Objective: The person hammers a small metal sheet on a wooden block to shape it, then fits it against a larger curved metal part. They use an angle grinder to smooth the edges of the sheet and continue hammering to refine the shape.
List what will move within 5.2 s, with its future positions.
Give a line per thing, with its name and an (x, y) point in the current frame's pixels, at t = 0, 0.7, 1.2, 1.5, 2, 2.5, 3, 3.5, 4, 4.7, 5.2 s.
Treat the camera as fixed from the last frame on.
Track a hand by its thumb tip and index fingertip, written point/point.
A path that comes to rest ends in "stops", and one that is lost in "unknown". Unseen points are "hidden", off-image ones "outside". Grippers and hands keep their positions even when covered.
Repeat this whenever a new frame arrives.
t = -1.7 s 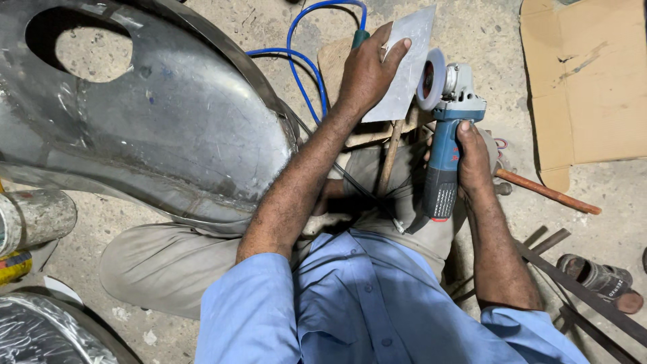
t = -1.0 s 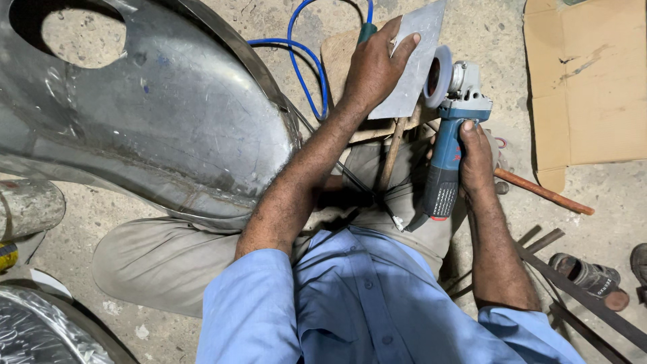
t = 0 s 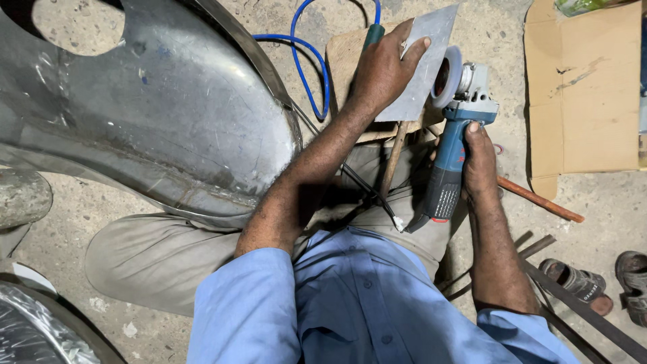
blue angle grinder: (454, 139) (452, 144) (449, 150) (455, 142) (457, 137) (460, 132) (461, 131) (464, 126) (465, 124) (462, 132) (460, 139)
right hand: (476, 123)/(454, 125) (472, 129)/(449, 135) (469, 134)/(446, 135) (472, 126)/(452, 126) (475, 120)/(454, 121) (481, 115)/(460, 116) (481, 114)/(461, 116) (486, 108)/(464, 112) (486, 106)/(466, 110) (483, 116)/(463, 119) (480, 123)/(459, 123)

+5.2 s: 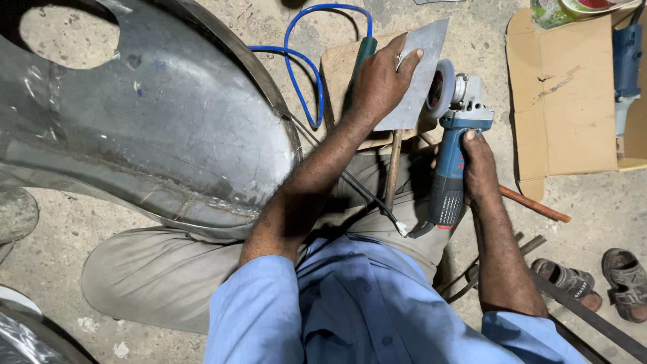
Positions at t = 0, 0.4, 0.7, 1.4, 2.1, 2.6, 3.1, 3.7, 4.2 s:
small gray metal sheet: (413, 77) (411, 77) (405, 78) (402, 79) (399, 77) (399, 73) (394, 55) (406, 57) (410, 51)
blue angle grinder: (453, 147) (449, 154) (449, 148) (454, 134) (446, 157) (443, 165) (440, 168) (442, 168) (444, 163)
left hand: (419, 56)/(402, 35) (415, 57)/(398, 37) (413, 58)/(395, 38) (411, 58)/(395, 39) (406, 57)/(388, 36) (403, 54)/(382, 37) (391, 31)/(368, 13) (406, 28)/(388, 5) (413, 22)/(394, 2)
right hand: (472, 131)/(451, 131) (464, 139)/(448, 139) (464, 132)/(444, 134) (467, 115)/(449, 117) (458, 139)/(440, 139) (455, 148)/(439, 146) (452, 150)/(434, 149) (455, 152)/(437, 150) (460, 148)/(444, 145)

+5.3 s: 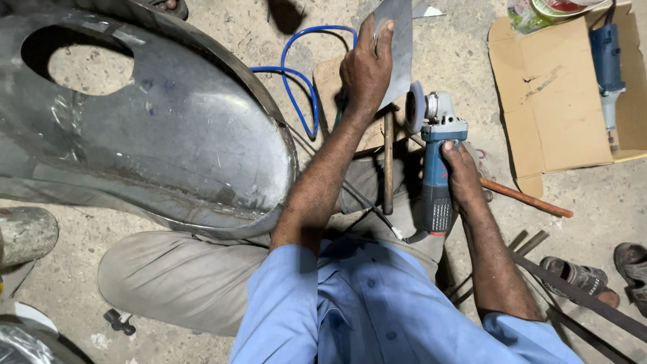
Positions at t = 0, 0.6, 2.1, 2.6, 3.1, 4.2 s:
small gray metal sheet: (391, 53) (390, 63) (394, 61) (396, 62) (378, 61) (405, 40)
blue angle grinder: (438, 160) (438, 143) (443, 123) (443, 114) (450, 123) (438, 162)
left hand: (390, 26)/(371, 9) (391, 45)/(373, 29) (398, 41)/(386, 23) (399, 43)/(385, 25) (368, 40)/(360, 29) (387, 50)/(385, 40)
right hand: (448, 142)/(435, 143) (448, 124)/(436, 127) (455, 101)/(439, 107) (456, 93)/(441, 98) (481, 106)/(446, 111) (464, 152)/(431, 149)

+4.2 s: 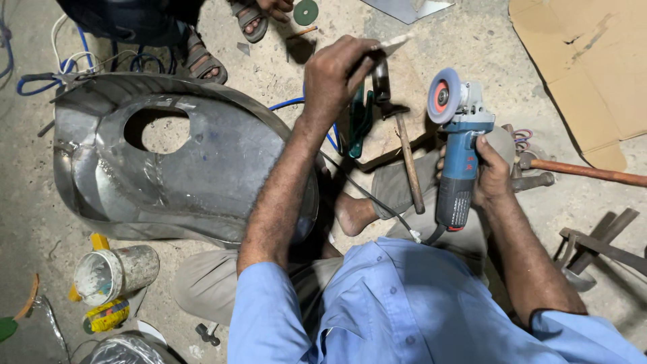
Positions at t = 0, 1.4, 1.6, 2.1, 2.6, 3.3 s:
small gray metal sheet: (387, 45) (374, 72) (377, 74) (379, 72) (384, 82) (377, 69)
blue angle grinder: (460, 151) (450, 165) (446, 166) (442, 155) (446, 126) (439, 141)
left hand: (372, 59)/(369, 51) (366, 93)/(373, 79) (369, 93)/(376, 80) (372, 92)/(380, 80) (377, 94)/(382, 84) (372, 43)/(368, 55)
right hand: (484, 136)/(451, 139) (460, 142)/(442, 152) (456, 144)/(441, 152) (445, 134)/(438, 139) (447, 100)/(439, 111) (435, 130)/(443, 115)

